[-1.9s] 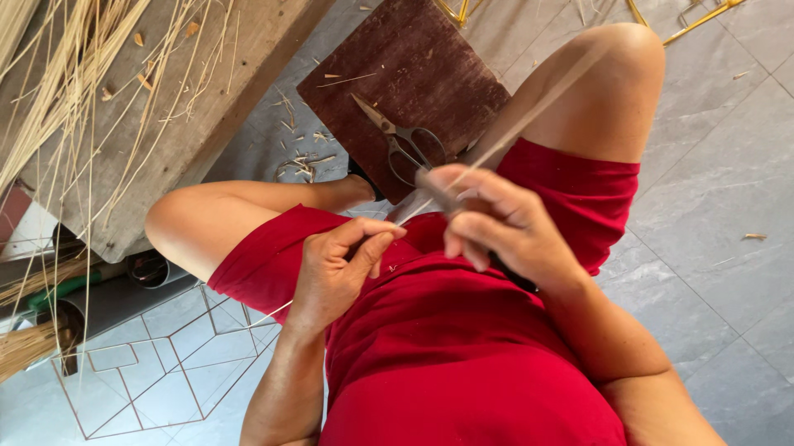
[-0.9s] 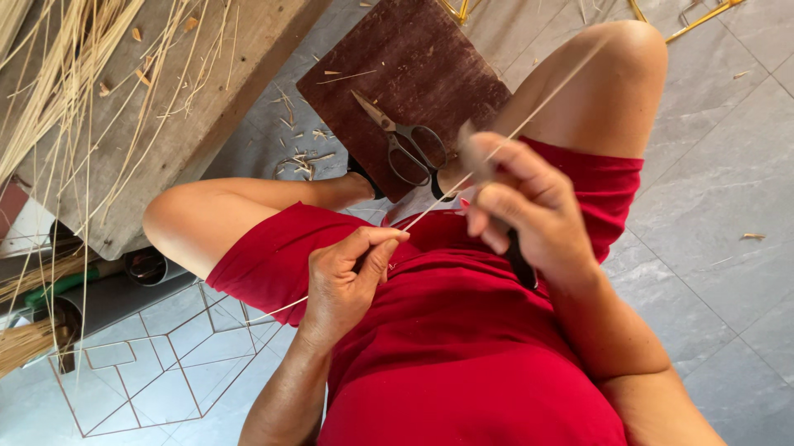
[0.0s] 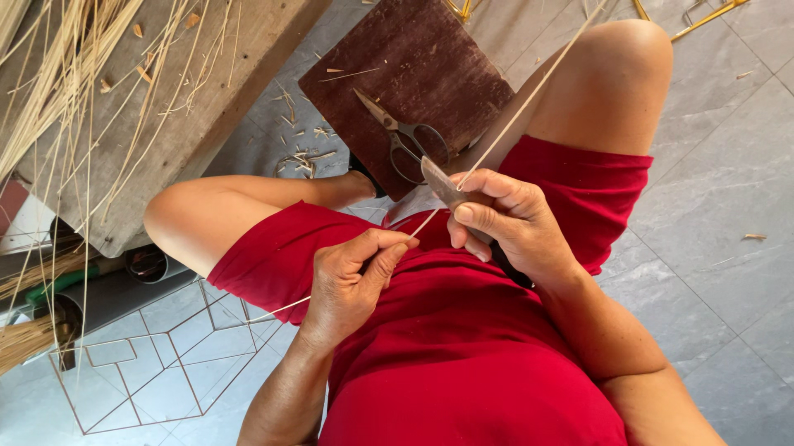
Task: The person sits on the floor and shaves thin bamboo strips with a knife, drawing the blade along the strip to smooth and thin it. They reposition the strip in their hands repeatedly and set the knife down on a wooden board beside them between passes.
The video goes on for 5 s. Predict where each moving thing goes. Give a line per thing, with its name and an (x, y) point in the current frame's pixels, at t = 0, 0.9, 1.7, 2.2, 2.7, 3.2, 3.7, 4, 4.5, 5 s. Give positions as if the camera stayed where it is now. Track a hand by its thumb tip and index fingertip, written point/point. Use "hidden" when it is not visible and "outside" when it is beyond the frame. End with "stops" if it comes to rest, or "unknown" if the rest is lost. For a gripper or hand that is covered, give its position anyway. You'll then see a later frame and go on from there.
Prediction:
black-handled knife: (474, 221) (578, 156) (491, 205) (479, 215) (470, 221) (557, 164) (570, 155) (488, 206) (496, 192) (478, 204)
thin bamboo strip: (434, 213) (422, 199) (452, 191) (447, 193) (436, 202) (453, 192) (463, 181) (444, 189) (451, 177) (436, 185)
left hand: (402, 248)/(411, 243) (381, 240)/(392, 239) (406, 228)/(418, 229) (417, 220)/(428, 216) (406, 228)/(417, 232) (389, 239)/(401, 242) (397, 231)/(407, 236) (414, 214)/(426, 210) (400, 224)/(410, 227) (411, 212)/(421, 209)
right hand: (474, 201)/(460, 185) (565, 132)/(555, 91) (488, 189)/(471, 168) (471, 200)/(451, 174) (459, 207)/(441, 187) (538, 139)/(523, 113) (562, 121)/(549, 93) (485, 188)/(470, 156) (487, 180)/(472, 155) (467, 195)/(449, 164)

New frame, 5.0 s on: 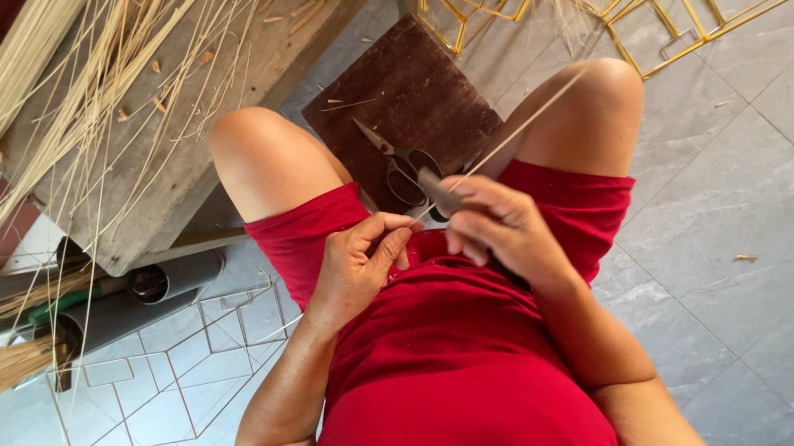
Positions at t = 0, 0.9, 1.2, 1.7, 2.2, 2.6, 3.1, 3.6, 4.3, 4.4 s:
black-handled knife: (469, 225) (477, 224) (463, 233) (480, 225) (470, 227) (475, 226) (473, 224) (484, 211) (466, 224) (457, 230)
thin bamboo strip: (429, 208) (432, 209) (439, 202) (432, 209) (436, 207) (432, 208) (440, 204) (455, 188) (454, 181) (453, 178)
right hand: (458, 218)/(441, 188) (468, 206)/(452, 181) (461, 214)/(445, 196) (479, 204)/(465, 171) (465, 211)/(449, 191) (472, 204)/(458, 175) (470, 208)/(454, 190) (470, 200)/(456, 177) (461, 210)/(445, 183) (448, 217)/(430, 194)

